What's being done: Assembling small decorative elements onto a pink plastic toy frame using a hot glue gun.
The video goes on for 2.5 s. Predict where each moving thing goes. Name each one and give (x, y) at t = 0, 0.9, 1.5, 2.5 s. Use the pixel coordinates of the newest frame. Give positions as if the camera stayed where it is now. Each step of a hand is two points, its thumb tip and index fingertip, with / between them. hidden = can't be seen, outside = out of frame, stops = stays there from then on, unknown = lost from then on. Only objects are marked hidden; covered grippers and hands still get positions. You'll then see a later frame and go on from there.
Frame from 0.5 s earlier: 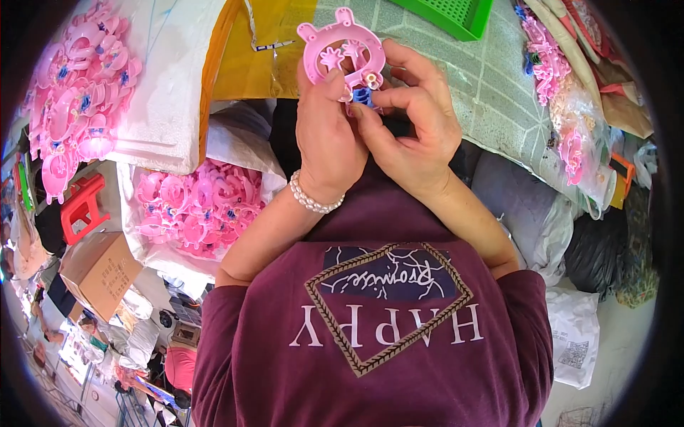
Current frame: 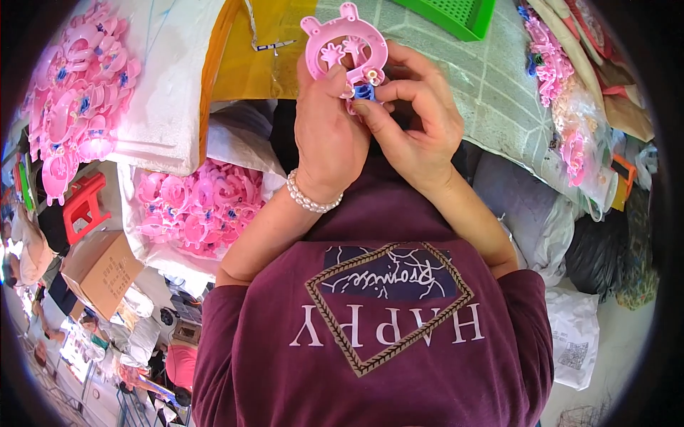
pink plastic pig-shaped toy frame: (346, 56) (356, 59) (362, 59) (363, 62)
left hand: (333, 67)/(360, 48) (351, 69)/(360, 37) (314, 53)/(365, 40) (310, 57)/(367, 47)
right hand: (359, 101)/(379, 92) (386, 109)/(378, 93) (373, 102)/(373, 97) (371, 117)/(391, 53)

